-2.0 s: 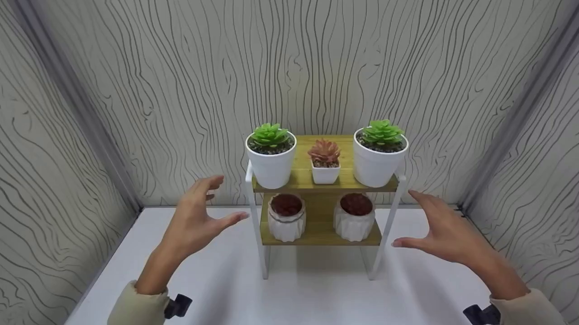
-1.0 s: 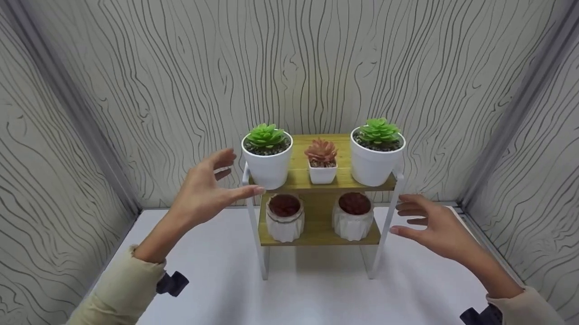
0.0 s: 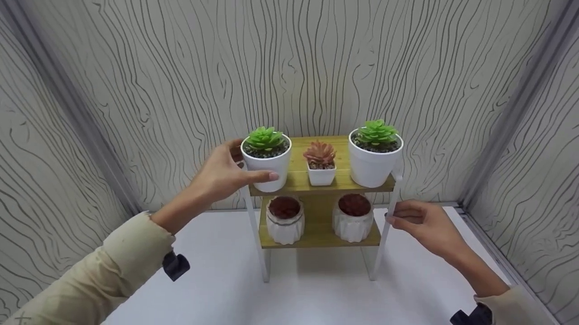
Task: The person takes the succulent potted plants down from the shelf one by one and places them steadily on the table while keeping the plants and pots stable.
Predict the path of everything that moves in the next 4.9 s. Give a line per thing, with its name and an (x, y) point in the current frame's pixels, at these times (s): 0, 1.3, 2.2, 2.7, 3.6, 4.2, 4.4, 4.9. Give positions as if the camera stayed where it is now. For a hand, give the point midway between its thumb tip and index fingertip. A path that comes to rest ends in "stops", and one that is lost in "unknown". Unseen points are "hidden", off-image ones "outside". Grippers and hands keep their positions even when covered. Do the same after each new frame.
green succulent in round white pot: (267, 160) (268, 160) (271, 160) (272, 162) (278, 173) (281, 188) (284, 192) (291, 208)
left hand: (269, 165) (281, 162) (279, 162) (285, 166) (292, 179) (293, 193) (294, 197) (301, 213)

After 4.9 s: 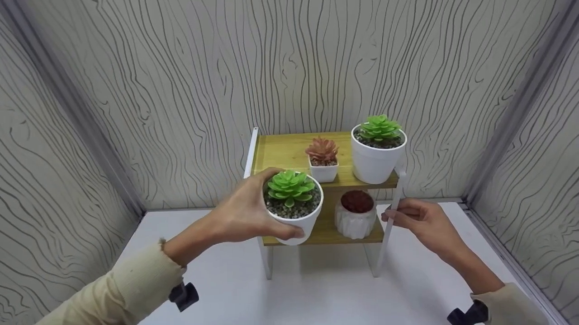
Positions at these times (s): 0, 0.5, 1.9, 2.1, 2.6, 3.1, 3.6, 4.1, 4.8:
green succulent in round white pot: (293, 206) (303, 221) (283, 232) (282, 233) (277, 240) (273, 247) (267, 254) (260, 260) (240, 258)
left hand: (303, 210) (313, 228) (298, 238) (297, 240) (292, 245) (289, 254) (284, 262) (276, 267) (256, 265)

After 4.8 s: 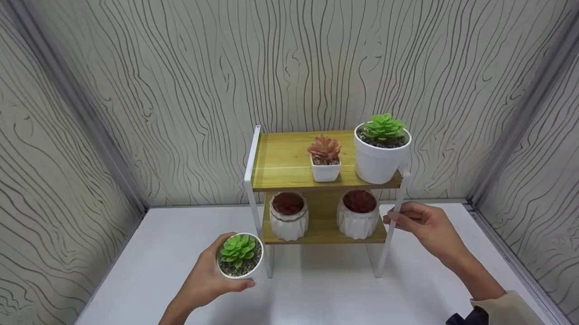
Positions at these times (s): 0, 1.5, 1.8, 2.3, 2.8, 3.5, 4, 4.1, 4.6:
green succulent in round white pot: (241, 256) (234, 239) (238, 237) (237, 235) (238, 237) stops
left hand: (256, 263) (246, 245) stops

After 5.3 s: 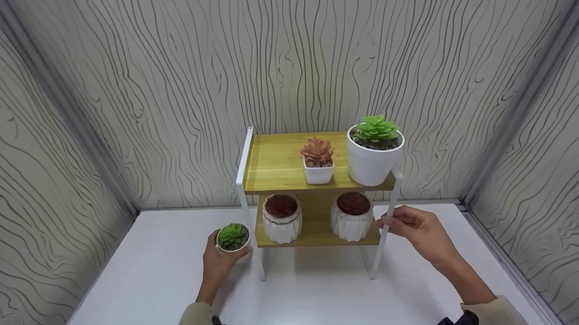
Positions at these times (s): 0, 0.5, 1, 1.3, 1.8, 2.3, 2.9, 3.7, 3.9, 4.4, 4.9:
left hand: (243, 246) (238, 247) (232, 250) (231, 251) (233, 247) (237, 244) (255, 246) (268, 236) (278, 237) (295, 223) (303, 197)

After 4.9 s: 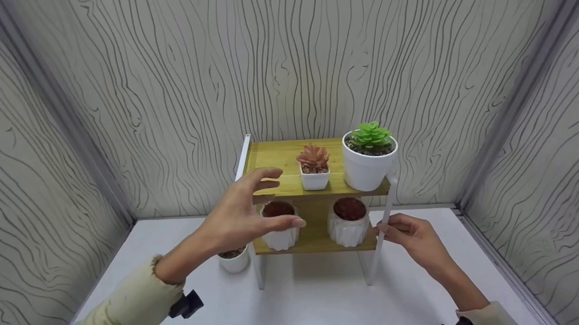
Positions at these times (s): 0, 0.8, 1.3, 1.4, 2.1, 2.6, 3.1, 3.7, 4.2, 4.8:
red succulent in small square white pot: (314, 168) (314, 168) (314, 168) (314, 168) (315, 168) (316, 167) (316, 167) (317, 167) (318, 167) (333, 184)
left hand: (300, 202) (304, 176) (312, 173) (314, 173) (319, 183) (329, 191) (324, 189) (320, 186) (323, 188) (339, 207)

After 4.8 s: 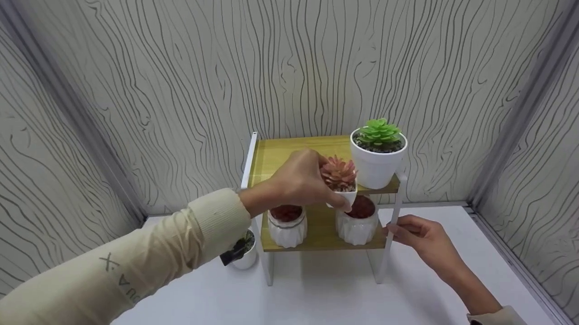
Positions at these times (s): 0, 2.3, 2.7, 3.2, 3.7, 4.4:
red succulent in small square white pot: (340, 182) (291, 303) (254, 300) (238, 290) (220, 276) (212, 267)
left hand: (347, 205) (300, 319) (270, 312) (255, 300) (233, 284) (222, 275)

